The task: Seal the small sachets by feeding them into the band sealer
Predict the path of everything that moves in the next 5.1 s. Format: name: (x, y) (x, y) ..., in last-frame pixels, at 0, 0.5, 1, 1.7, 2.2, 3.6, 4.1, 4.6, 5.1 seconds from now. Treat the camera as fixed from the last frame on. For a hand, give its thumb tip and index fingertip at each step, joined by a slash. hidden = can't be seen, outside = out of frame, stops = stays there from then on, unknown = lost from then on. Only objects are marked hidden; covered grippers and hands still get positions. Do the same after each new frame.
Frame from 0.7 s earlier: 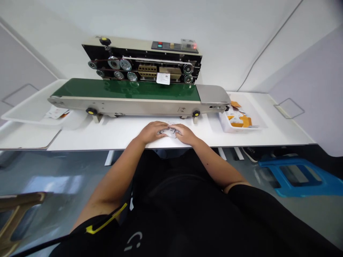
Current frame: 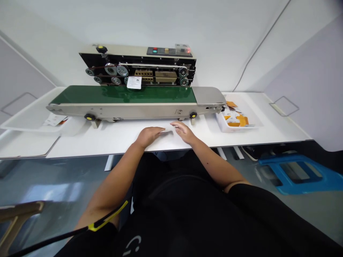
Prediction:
white sachet: (167, 131) (166, 130) (186, 106) (183, 80) (123, 72) (123, 72) (123, 72) (123, 72) hidden
white sachet: (163, 132) (161, 129) (160, 129) (156, 126) (153, 122) (165, 71) stops
left hand: (163, 133)/(165, 130) (164, 135)/(162, 129) (160, 133)/(159, 128) (158, 129)/(156, 127) (159, 133)/(157, 128) stops
right hand: (175, 129)/(169, 125) (170, 133)/(169, 132) (188, 111)/(190, 110) (187, 82)/(189, 81) (161, 123)/(161, 124) (223, 112)/(224, 100) unknown

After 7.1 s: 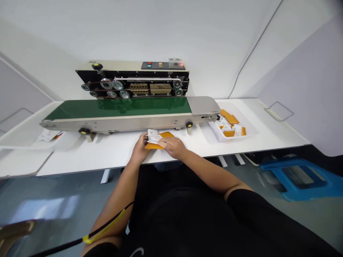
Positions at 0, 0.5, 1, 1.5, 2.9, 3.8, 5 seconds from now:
orange sachet: (154, 146) (151, 149) (144, 142) (153, 140) (73, 103) stops
white sachet: hidden hidden hidden hidden (141, 141) (184, 92) (143, 96)
white sachet: hidden hidden hidden hidden (159, 144) (163, 142) (166, 144)
left hand: (158, 145)/(150, 133) (153, 150)/(155, 144) (140, 141)/(143, 142) (153, 149)/(155, 142) (140, 141)/(142, 140) (159, 151)/(158, 142) (162, 151)/(159, 139)
right hand: (162, 145)/(156, 145) (163, 149)/(155, 144) (157, 156)/(154, 139) (156, 143)/(155, 133) (164, 145)/(162, 142) (189, 92)/(190, 92) (171, 140)/(169, 139)

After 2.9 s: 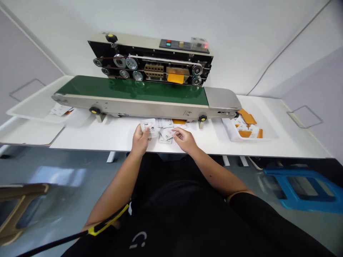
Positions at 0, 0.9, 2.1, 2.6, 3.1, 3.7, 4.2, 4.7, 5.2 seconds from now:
white sachet: (149, 128) (203, 80) (158, 77) (158, 77) (158, 77) (158, 77) (158, 77) hidden hidden
white sachet: (167, 133) (171, 132) (175, 135) (202, 80) (184, 79) stops
white sachet: hidden hidden hidden (171, 133) (173, 132) (204, 83) (195, 81) stops
white sachet: hidden hidden hidden hidden hidden (172, 138) (175, 141) (175, 132) (206, 87)
left hand: (148, 127)/(150, 127) (167, 140)/(167, 132) (169, 141)/(168, 128) (169, 141)/(167, 130) (166, 139)/(169, 135) (169, 144)/(168, 129) (171, 152)/(174, 141) (167, 144)/(166, 134) (166, 142)/(166, 134)
right hand: (173, 136)/(171, 131) (207, 80)/(209, 81) (182, 131)/(179, 130) (203, 78)/(206, 79) (178, 132)/(172, 125) (208, 86)/(207, 86) (210, 78)/(210, 76) (177, 133)/(176, 134) (210, 83)/(212, 79)

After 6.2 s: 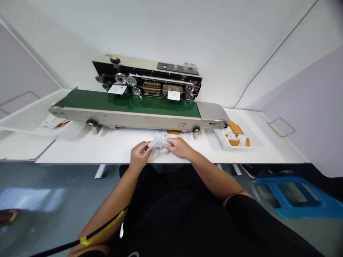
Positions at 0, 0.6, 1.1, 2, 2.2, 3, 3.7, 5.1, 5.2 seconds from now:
white sachet: (159, 144) (201, 97) (195, 95) (166, 94) (166, 94) (166, 94) (166, 94) hidden hidden
white sachet: (175, 137) (175, 137) (175, 137) (171, 136) (172, 142) (200, 101) (192, 96) (142, 92) (142, 92)
white sachet: hidden (165, 135) (165, 135) (165, 135) (165, 140) (168, 140) (168, 140) (185, 108) (193, 103)
left hand: (151, 146)/(153, 144) (150, 144)/(153, 144) (150, 144)/(153, 145) (162, 143)/(161, 132) (162, 144)/(162, 135) (162, 144)/(162, 136) (161, 144)/(162, 136) (156, 142)/(156, 140) (155, 141)/(156, 139)
right hand: (164, 146)/(163, 148) (203, 96)/(200, 95) (200, 93)/(195, 92) (171, 147)/(168, 134) (176, 145)/(169, 138) (204, 104)/(204, 104) (201, 94)/(200, 93) (189, 104)/(189, 104) (198, 98)/(197, 98)

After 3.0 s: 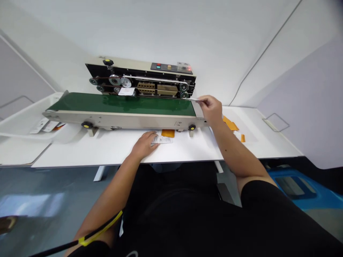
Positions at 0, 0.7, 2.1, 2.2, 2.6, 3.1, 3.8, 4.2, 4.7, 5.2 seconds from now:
white sachet: (194, 100) (186, 96) (136, 94) (136, 94) (136, 94) (136, 94) (136, 94) hidden hidden hidden
white sachet: (164, 140) (165, 140) (180, 107) (187, 102) (190, 97) (174, 95) stops
white sachet: hidden hidden (168, 140) (168, 140) (168, 140) (168, 140) (166, 144) (192, 106) (98, 94) (98, 94)
left hand: (158, 144)/(159, 136) (158, 144)/(158, 136) (152, 142)/(152, 140) (152, 141)/(152, 139) (152, 141)/(152, 140) (162, 151)/(164, 139) (160, 147)/(162, 146) (157, 144)/(159, 144) (156, 150)/(161, 141) (152, 143)/(155, 138)
right hand: (198, 103)/(198, 103) (195, 93)/(194, 93) (184, 104)/(183, 104) (192, 98)/(192, 97) (191, 89)/(195, 88) (175, 135)/(172, 130) (171, 146)/(167, 147) (197, 101)/(196, 104) (197, 88)/(196, 91) (165, 148)/(163, 138)

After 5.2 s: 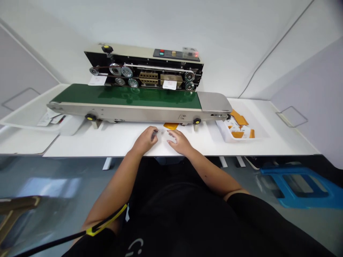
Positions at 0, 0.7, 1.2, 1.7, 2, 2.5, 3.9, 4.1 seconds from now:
white sachet: (161, 135) (156, 134) (200, 88) (96, 84) stops
orange sachet: (171, 126) (171, 126) (171, 126) (171, 126) (168, 127) (164, 144) (159, 144) (163, 137)
left hand: (155, 137)/(158, 131) (156, 136)/(153, 136) (153, 136)/(152, 133) (153, 136)/(152, 134) (154, 137)/(153, 135) (163, 148)/(165, 142) (155, 139)/(155, 140) (154, 139)/(155, 138)
right hand: (168, 141)/(166, 131) (160, 138)/(159, 136) (205, 88)/(205, 86) (178, 114)/(175, 109) (163, 140)/(164, 129) (170, 141)/(166, 136) (161, 143)/(163, 142) (166, 136)/(169, 134)

